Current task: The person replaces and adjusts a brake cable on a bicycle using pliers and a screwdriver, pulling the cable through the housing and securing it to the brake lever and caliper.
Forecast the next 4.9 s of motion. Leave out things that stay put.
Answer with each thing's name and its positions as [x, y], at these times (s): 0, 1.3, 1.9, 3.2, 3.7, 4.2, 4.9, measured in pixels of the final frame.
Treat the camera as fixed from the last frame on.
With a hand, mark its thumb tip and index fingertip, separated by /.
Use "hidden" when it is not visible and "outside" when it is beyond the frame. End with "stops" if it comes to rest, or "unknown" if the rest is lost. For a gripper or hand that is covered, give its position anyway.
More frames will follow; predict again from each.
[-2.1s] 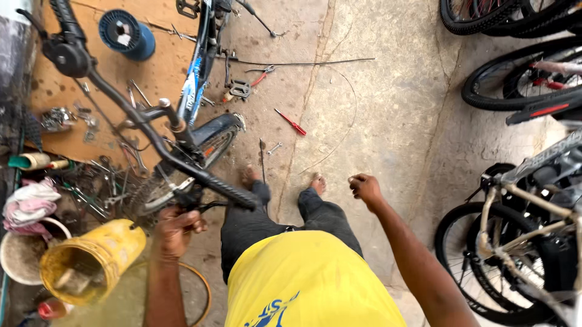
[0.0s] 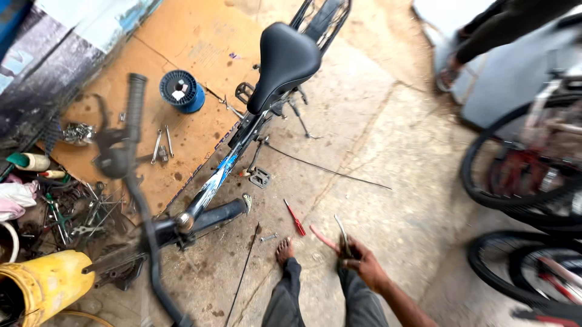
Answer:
red-handled pliers: [338, 245] outside outside outside outside outside outside
blue and black bicycle: [218, 177] [195, 191] [180, 207] [188, 204] [184, 208] [185, 209] [189, 203]
right hand: [343, 260]/[340, 247] outside outside outside outside outside outside

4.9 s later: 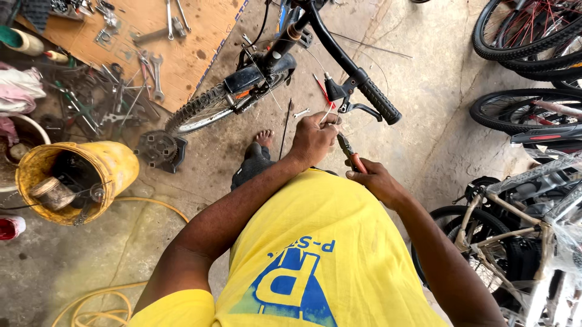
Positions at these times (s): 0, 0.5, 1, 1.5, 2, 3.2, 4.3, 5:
red-handled pliers: [352, 157] [352, 158] [342, 164] [345, 161] [357, 157] [354, 141] [349, 145] [345, 146]
blue and black bicycle: [288, 29] [298, 25] [299, 28] [301, 28] [301, 28] [281, 35] [282, 33] [280, 28]
right hand: [348, 173]/[347, 165] [348, 176]/[349, 171] [338, 181]/[340, 180] [339, 178]/[342, 176] [349, 182]/[350, 171] [356, 160]/[346, 148] [348, 176]/[337, 155] [334, 169]/[332, 143]

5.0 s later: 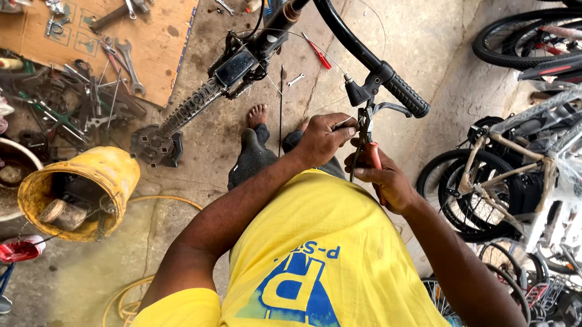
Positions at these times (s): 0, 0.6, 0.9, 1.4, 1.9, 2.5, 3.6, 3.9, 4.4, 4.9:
red-handled pliers: [368, 147] [375, 147] [375, 145] [383, 138] [384, 143] [379, 140] [386, 141] [385, 141] [392, 147] [398, 125]
thin steel brake cable: [344, 123] [356, 126] [351, 126] [344, 119] [341, 123] [348, 122] [351, 120] [351, 120] [340, 109] [351, 119]
left hand: [353, 131]/[357, 130] [364, 131]/[357, 132] [360, 133]/[358, 132] [354, 134]/[355, 121] [355, 135]/[355, 133] [364, 134]/[364, 135] [366, 133]/[368, 131] [367, 133]/[368, 133] [353, 121]/[356, 120] [365, 142]/[363, 142]
right hand: [361, 175]/[352, 142] [377, 181]/[359, 153] [382, 180]/[361, 155] [388, 166]/[375, 143] [389, 162]/[372, 131] [383, 163]/[370, 143] [387, 163]/[373, 148] [382, 171]/[375, 158] [395, 173]/[377, 148] [377, 133]/[377, 127]

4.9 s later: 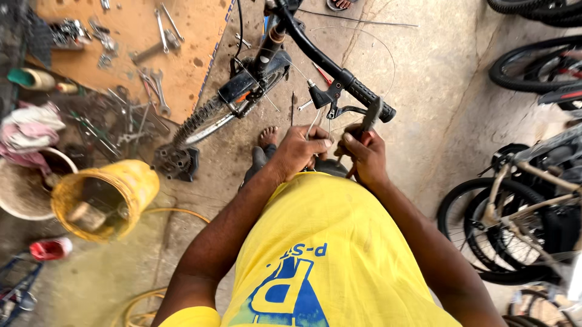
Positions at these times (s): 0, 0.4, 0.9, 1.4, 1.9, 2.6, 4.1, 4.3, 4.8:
red-handled pliers: [366, 132] [349, 133] [381, 136] [384, 126] [352, 128] [421, 158] [396, 192] [420, 167] [479, 106]
thin steel brake cable: [315, 123] [297, 80] [272, 57] [237, 26] [242, 21] [237, 26] hidden hidden hidden
blue and black bicycle: [274, 35] [274, 35] [274, 30] [275, 28] [275, 23] [268, 19] stops
left hand: [328, 143]/[328, 145] [302, 78]/[306, 95] [240, 15]/[247, 20] outside outside outside [262, 47]/[257, 47] [318, 2]/outside [349, 29]/[342, 19]
right hand: [347, 139]/[348, 133] [334, 138]/[331, 132] [358, 130]/[365, 127] [366, 123]/[377, 125] [340, 133]/[362, 128] [397, 154]/[408, 154] [394, 195]/[394, 194] [411, 184]/[411, 186] [475, 110]/[476, 112]

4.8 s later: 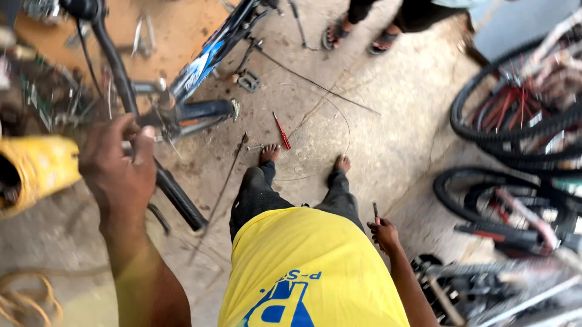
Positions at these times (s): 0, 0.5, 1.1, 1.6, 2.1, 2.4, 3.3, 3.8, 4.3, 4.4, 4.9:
red-handled pliers: [376, 217] [372, 149] [315, 127] [315, 127] [315, 127] [315, 127] [315, 127] hidden hidden hidden hidden
black brake cable housing: [314, 84] [314, 84] [327, 91] [305, 91] [302, 205] [316, 194] [40, 253] [22, 190] outside outside [15, 174]
blue and black bicycle: [198, 68] [198, 68] [198, 68] [198, 68] [198, 68] [198, 68] [198, 68] [214, 49] [218, 36] [223, 38] [230, 47]
left hand: [151, 134]/[138, 125] [298, 215]/[293, 213] [294, 202]/[288, 199] [292, 197]/[285, 193] [287, 182]/[293, 185] [247, 197]/[258, 189] outside outside outside outside outside
right hand: [366, 221]/[370, 222] [364, 153]/[374, 154] [341, 106]/[345, 95] [333, 125]/[331, 123] [336, 214]/[331, 213] [355, 200]/[349, 195] [246, 63]/[244, 62] [178, 84]/[162, 83] [173, 91]/[159, 101] [166, 104]/[150, 113] [187, 94]/[178, 97]

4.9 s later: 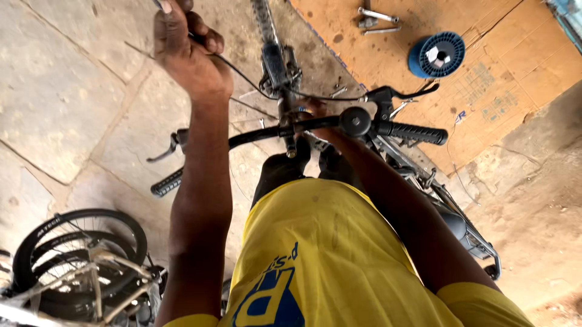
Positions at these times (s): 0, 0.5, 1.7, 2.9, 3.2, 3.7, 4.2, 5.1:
black brake cable housing: [182, 29] [137, 19] [140, 40] [183, 48] [187, 42] [196, 30] [212, 25] [216, 6]
blue and black bicycle: [341, 144] [336, 141] [328, 138] [330, 137] [328, 140] [326, 138] [326, 144] [323, 139]
left hand: [159, 12]/[183, 13] [107, 10]/[136, 7] [140, 36]/[157, 26] [201, 47]/[206, 45] [189, 32]/[195, 30] [202, 21]/[207, 22] [221, 19]/[223, 18] outside
right hand: [296, 115]/[294, 103] [289, 110]/[280, 90] [310, 110]/[311, 107] [308, 121]/[308, 121] [306, 119]/[304, 119] [306, 118]/[310, 124] [305, 124]/[306, 126] [311, 121]/[301, 118]

